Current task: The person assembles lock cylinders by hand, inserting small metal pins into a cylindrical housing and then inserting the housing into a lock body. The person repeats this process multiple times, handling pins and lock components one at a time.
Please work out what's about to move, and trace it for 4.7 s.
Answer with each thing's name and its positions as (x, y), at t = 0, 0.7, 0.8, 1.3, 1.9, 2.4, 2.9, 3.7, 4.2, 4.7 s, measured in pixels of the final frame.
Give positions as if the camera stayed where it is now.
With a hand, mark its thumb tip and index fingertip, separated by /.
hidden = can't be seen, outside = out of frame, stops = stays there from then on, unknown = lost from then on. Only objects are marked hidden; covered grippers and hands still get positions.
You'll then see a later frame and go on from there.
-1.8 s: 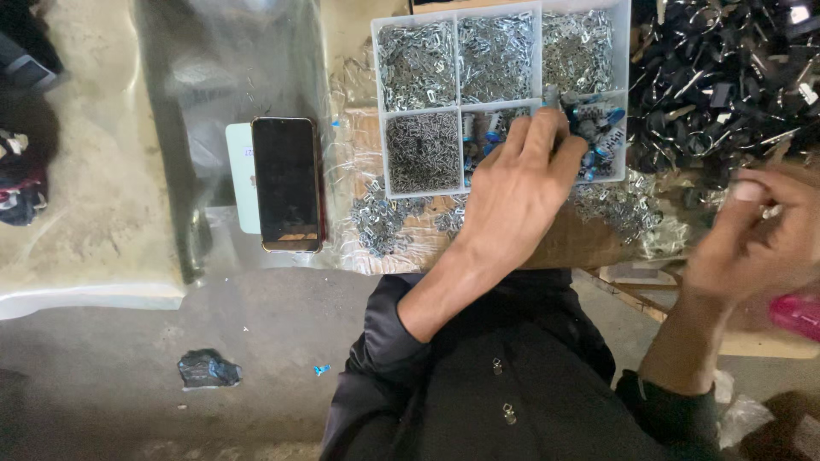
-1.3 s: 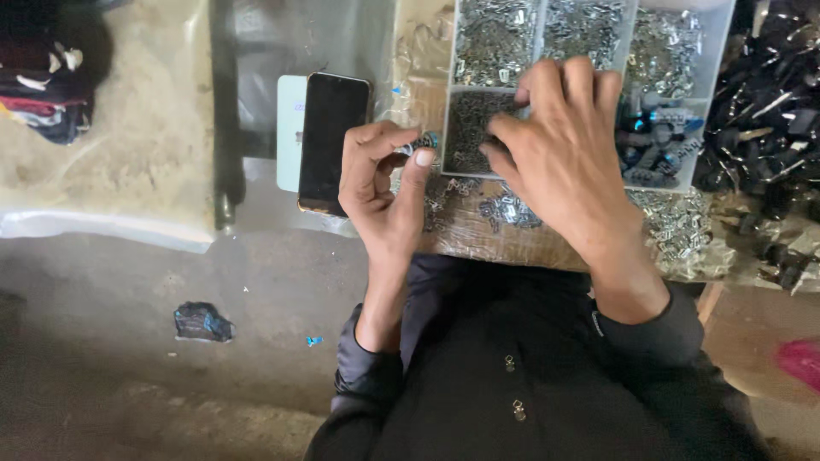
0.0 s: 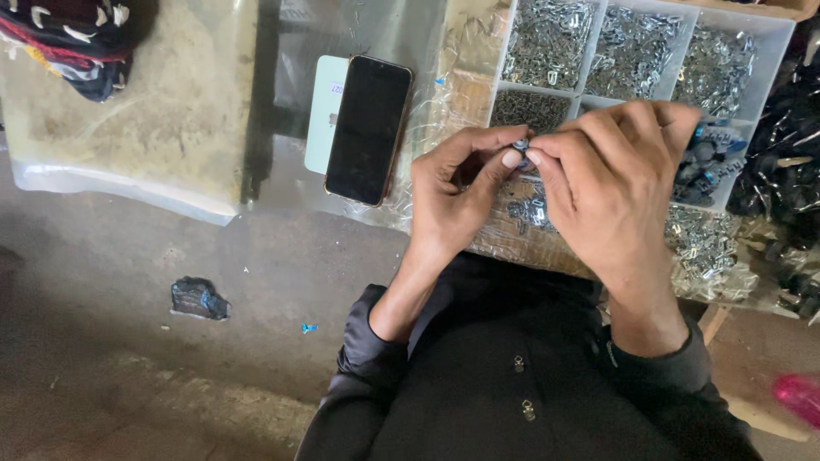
grey lock cylinder with blue end: (521, 150) (492, 144) (504, 145) (516, 151) (517, 162) (518, 173) (520, 177) (514, 178) (469, 142) (500, 155)
left hand: (514, 157)/(516, 129) (482, 149)/(482, 123) (494, 154)/(494, 124) (507, 158)/(511, 124) (507, 169)/(511, 137) (510, 176)/(516, 145) (510, 185)/(515, 155) (507, 186)/(507, 158) (461, 151)/(459, 128) (491, 160)/(490, 130)
right hand: (531, 152)/(548, 155) (533, 117)/(554, 127) (535, 128)/(555, 132) (530, 147)/(540, 148) (527, 158)/(538, 162) (531, 176)/(542, 178) (524, 182)/(538, 184) (529, 170)/(540, 178) (512, 148)/(534, 134) (539, 128)/(561, 132)

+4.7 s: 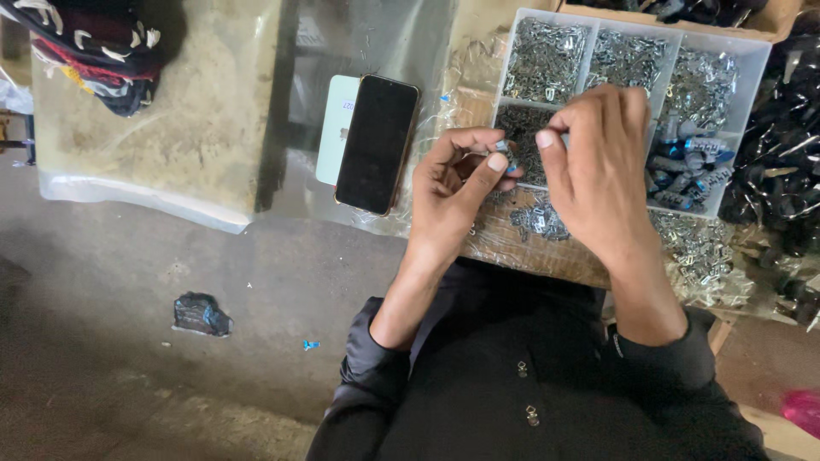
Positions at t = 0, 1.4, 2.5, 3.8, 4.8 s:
grey lock cylinder with blue end: (506, 156) (525, 166) (530, 175) (517, 227) (599, 309)
left hand: (498, 161)/(497, 134) (518, 171)/(521, 144) (522, 177)/(529, 154) (512, 223)/(510, 208) (591, 306)/(597, 290)
right hand: (542, 132)/(563, 136) (537, 162)/(557, 164) (538, 166)/(554, 168) (786, 297)/(788, 285) (634, 304)/(670, 276)

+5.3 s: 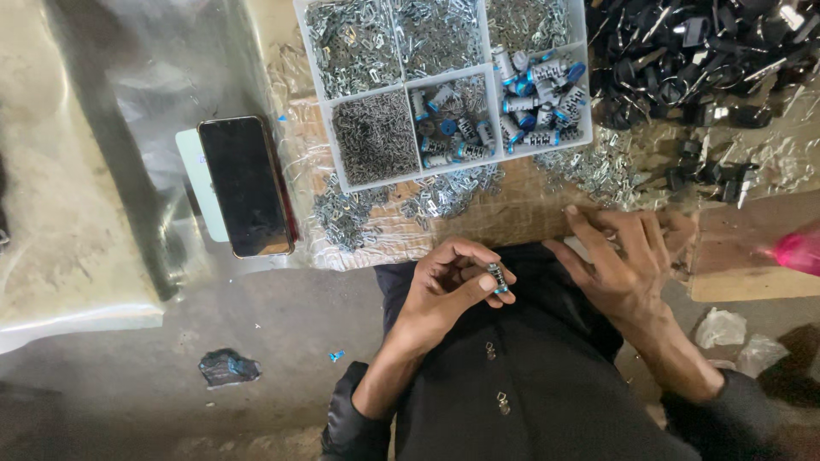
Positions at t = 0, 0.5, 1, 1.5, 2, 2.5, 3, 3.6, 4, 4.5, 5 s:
grey lock cylinder with blue end: (497, 278) (515, 280) (508, 287) (514, 285) (517, 287) (503, 283) (502, 285) (501, 279) (494, 280) (499, 280) (501, 296)
small flat metal pin: hidden hidden hidden hidden hidden hidden hidden hidden hidden (532, 271) (507, 297)
left hand: (490, 280)/(491, 260) (507, 283)/(511, 264) (505, 286)/(509, 272) (508, 282)/(513, 265) (515, 287)/(519, 272) (498, 283)/(501, 265) (497, 284)/(503, 267) (496, 281)/(499, 261) (488, 281)/(490, 260) (491, 284)/(496, 262) (492, 304)/(497, 285)
right hand: (553, 243)/(572, 212) (528, 268)/(541, 263) (541, 262)/(553, 236) (538, 263)/(540, 266) (524, 291)/(548, 295) (537, 249)/(540, 221) (506, 283)/(530, 294) (536, 251)/(553, 197) (551, 240)/(548, 239) (539, 263)/(547, 256) (506, 307)/(523, 292)

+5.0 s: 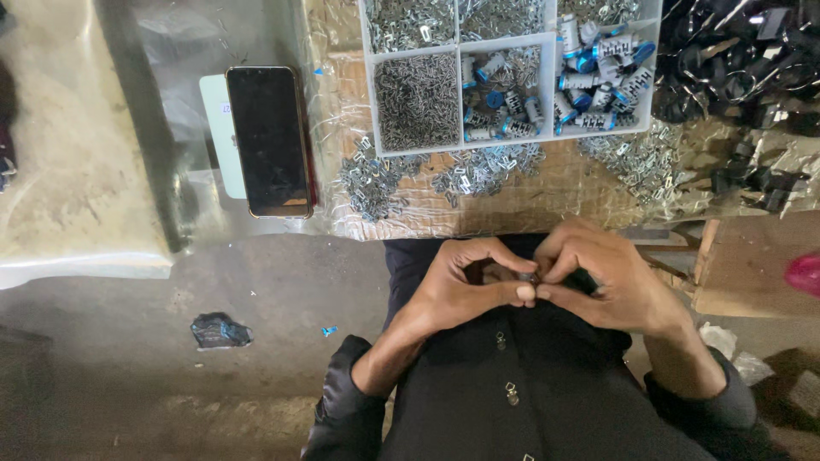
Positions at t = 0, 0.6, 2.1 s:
grey lock cylinder with blue end: (530, 279) (489, 249) (397, 262)
left hand: (521, 286)/(527, 267) (483, 250)/(483, 231) (397, 268)/(391, 245)
right hand: (534, 291)/(556, 277) (536, 245)/(522, 229) (418, 263)/(407, 212)

